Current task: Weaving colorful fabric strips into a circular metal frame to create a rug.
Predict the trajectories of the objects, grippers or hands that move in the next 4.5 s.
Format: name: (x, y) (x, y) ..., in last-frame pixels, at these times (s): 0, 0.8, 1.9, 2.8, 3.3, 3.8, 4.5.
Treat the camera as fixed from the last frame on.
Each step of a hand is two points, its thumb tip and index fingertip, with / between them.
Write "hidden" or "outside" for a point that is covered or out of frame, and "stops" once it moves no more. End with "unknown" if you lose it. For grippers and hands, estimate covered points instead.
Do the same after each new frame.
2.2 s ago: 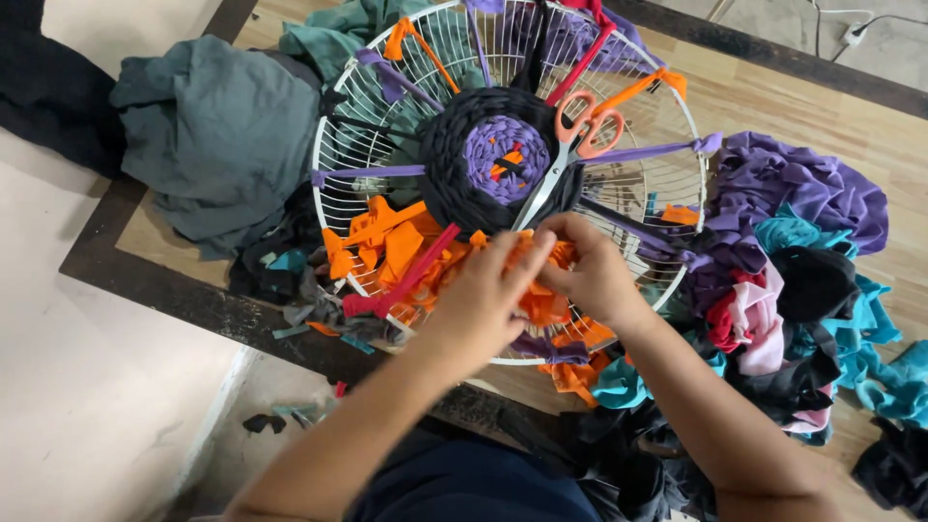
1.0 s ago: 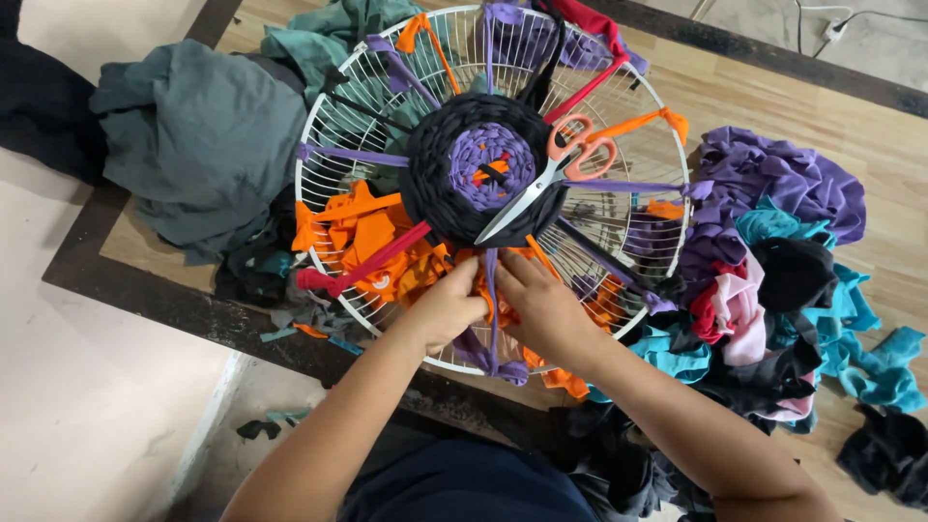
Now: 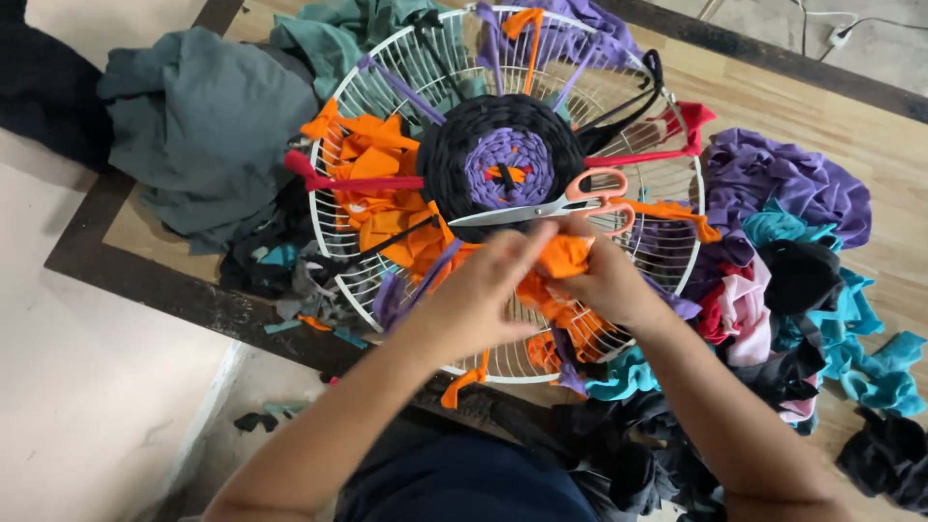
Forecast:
round white wire frame with woven rug: (505, 183) (505, 187) (504, 204) (509, 202) (517, 207) (506, 212) (498, 202)
scissors with orange handles: (560, 207) (560, 207) (560, 207) (541, 247) (514, 198) stops
bunched orange fabric strip: (561, 264) (526, 298) (579, 316) (598, 321) (591, 334) (551, 341) (598, 302)
left hand: (534, 323)/(545, 228) (513, 305)/(520, 280) (481, 299)/(489, 262) (576, 336)/(573, 309) (570, 317)/(573, 307) (540, 327)/(537, 311) (527, 340)/(514, 341)
right hand: (550, 292)/(534, 236) (539, 321)/(514, 257) (606, 321)/(551, 286) (599, 239)/(600, 229) (609, 263)/(608, 257) (564, 359)/(529, 289) (606, 257)/(598, 253)

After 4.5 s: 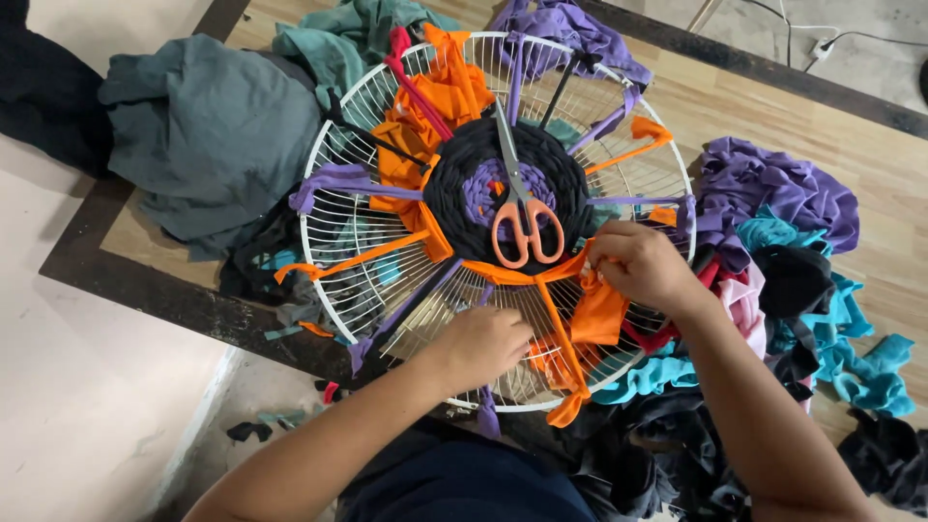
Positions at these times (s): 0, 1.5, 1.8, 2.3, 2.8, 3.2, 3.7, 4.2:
round white wire frame with woven rug: (499, 209) (493, 210) (492, 211) (494, 212) (494, 212) (494, 212) (503, 220) (519, 207)
bunched orange fabric strip: (597, 307) (559, 327) (570, 316) (566, 312) (648, 222) (618, 212) (619, 257) (609, 257)
left hand: (527, 345)/(514, 346) (544, 321)/(550, 302) (564, 317)/(569, 285) (575, 320)/(571, 293) (559, 326)/(563, 277) (609, 245)/(610, 212) (592, 264)/(599, 232) (588, 266)/(588, 245)
right hand: (605, 263)/(598, 259) (572, 342)/(535, 287) (590, 334)/(554, 271) (599, 307)/(573, 280) (641, 221)/(636, 196) (604, 249)/(604, 192) (652, 293)/(634, 289) (614, 283)/(602, 289)

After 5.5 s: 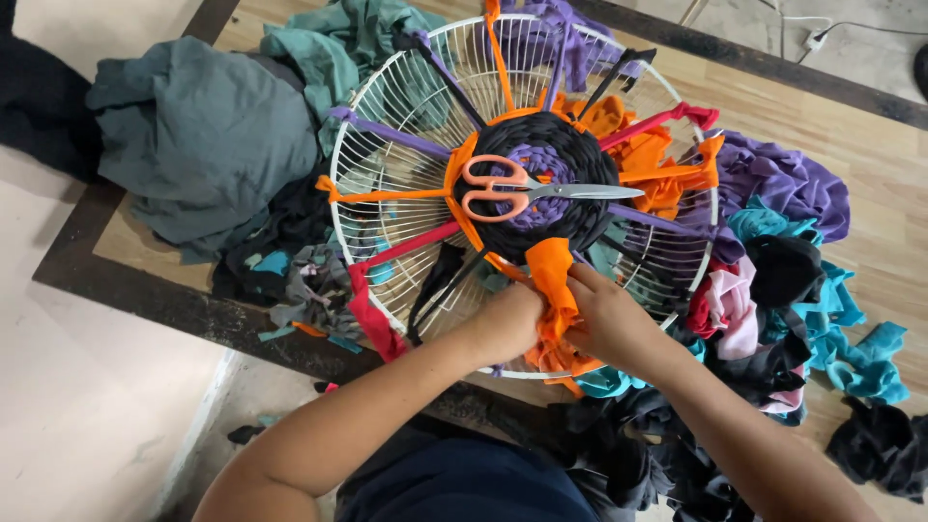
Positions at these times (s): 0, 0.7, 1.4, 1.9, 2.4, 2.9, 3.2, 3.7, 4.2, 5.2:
bunched orange fabric strip: (554, 302) (621, 258) (603, 261) (624, 303) (603, 314) (547, 312) (547, 317) (598, 302) (600, 281) (598, 321)
left hand: (540, 322)/(550, 313) (525, 287)/(530, 260) (603, 275)/(606, 232) (605, 312)/(628, 278) (586, 325)/(588, 276) (540, 292)/(538, 273) (547, 304)/(548, 255) (496, 285)/(509, 257) (541, 290)/(543, 278) (577, 326)/(589, 312)
right hand: (574, 337)/(557, 283) (646, 239)/(628, 219) (627, 273)/(611, 237) (639, 263)/(622, 249) (617, 315)/(580, 266) (569, 326)/(555, 260) (581, 315)/(560, 279) (611, 298)/(602, 284) (594, 288)/(602, 234) (618, 297)/(581, 281)

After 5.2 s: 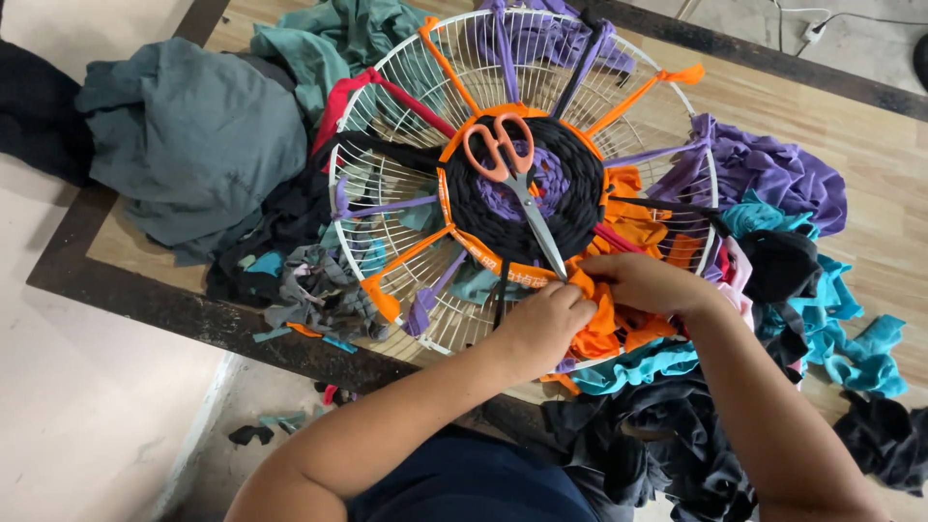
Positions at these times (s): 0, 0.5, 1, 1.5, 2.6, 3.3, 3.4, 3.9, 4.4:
bunched orange fabric strip: (596, 319) (580, 310) (563, 320) (567, 327) (572, 313) (593, 283) (592, 289) (595, 291) (599, 295)
left hand: (574, 324)/(587, 310) (563, 341)/(565, 319) (556, 300)/(562, 280) (548, 324)/(542, 319) (528, 291)/(531, 260) (536, 266)/(529, 265) (536, 282)/(528, 272) (544, 273)/(536, 261) (565, 322)/(561, 319)
right hand: (616, 295)/(578, 278) (574, 330)/(546, 275) (592, 314)/(570, 291) (590, 327)/(554, 290) (592, 312)/(562, 272) (627, 235)/(608, 230) (625, 244)/(609, 237) (634, 227)/(615, 215) (627, 256)/(614, 236)

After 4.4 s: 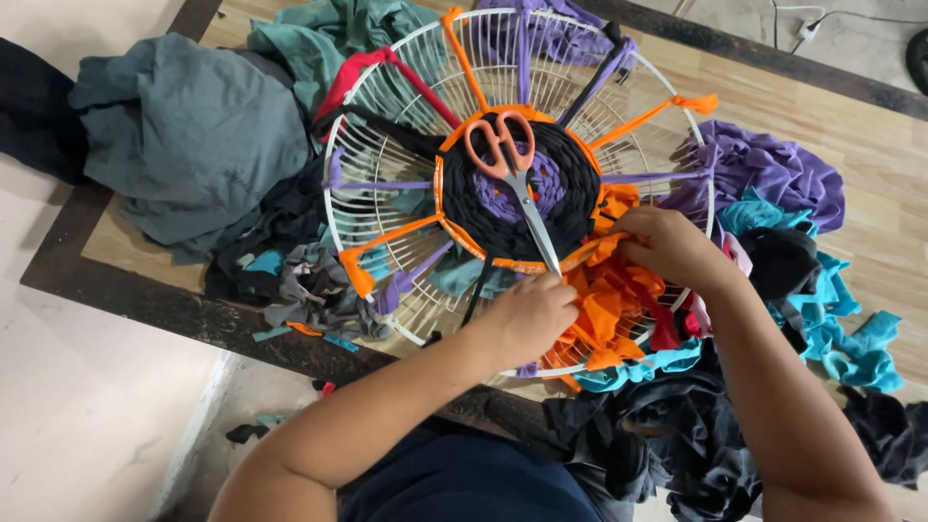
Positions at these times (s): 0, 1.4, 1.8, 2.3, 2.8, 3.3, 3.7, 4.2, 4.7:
bunched orange fabric strip: (597, 293) (565, 299) (559, 294) (588, 271) (617, 252) (595, 244) (595, 290) (567, 278) (556, 277)
left hand: (564, 320)/(560, 317) (543, 310)/(549, 267) (556, 293)/(547, 267) (548, 317)/(551, 265) (498, 297)/(500, 287) (580, 291)/(578, 234) (575, 302)/(581, 267) (555, 283)/(553, 275) (552, 296)/(544, 244)
right hand: (626, 253)/(613, 233) (587, 292)/(559, 263) (551, 327)/(530, 253) (617, 273)/(596, 238) (623, 227)/(619, 220) (584, 236)/(595, 214) (592, 293)/(575, 213) (560, 298)/(535, 258) (573, 277)/(560, 250)

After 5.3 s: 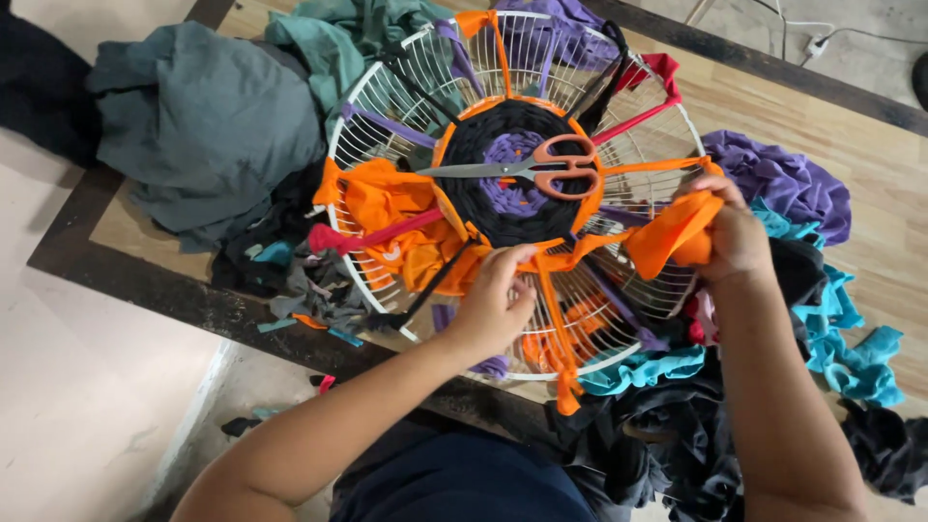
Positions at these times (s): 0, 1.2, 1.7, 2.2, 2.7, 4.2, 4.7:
bunched orange fabric strip: (673, 232) (597, 253) (572, 261) (555, 269) (553, 271) (616, 250) (586, 270)
left hand: (529, 291)/(532, 248) (579, 317)/(569, 310) (535, 320)/(535, 318) (505, 266)/(506, 252) (502, 262)/(503, 252) (548, 260)/(545, 256) (562, 268)/(559, 265)
right hand: (696, 207)/(699, 184) (590, 262)/(580, 222) (598, 254)/(580, 246) (568, 279)/(558, 263) (544, 279)/(544, 259) (644, 245)/(631, 238) (574, 280)/(570, 251)

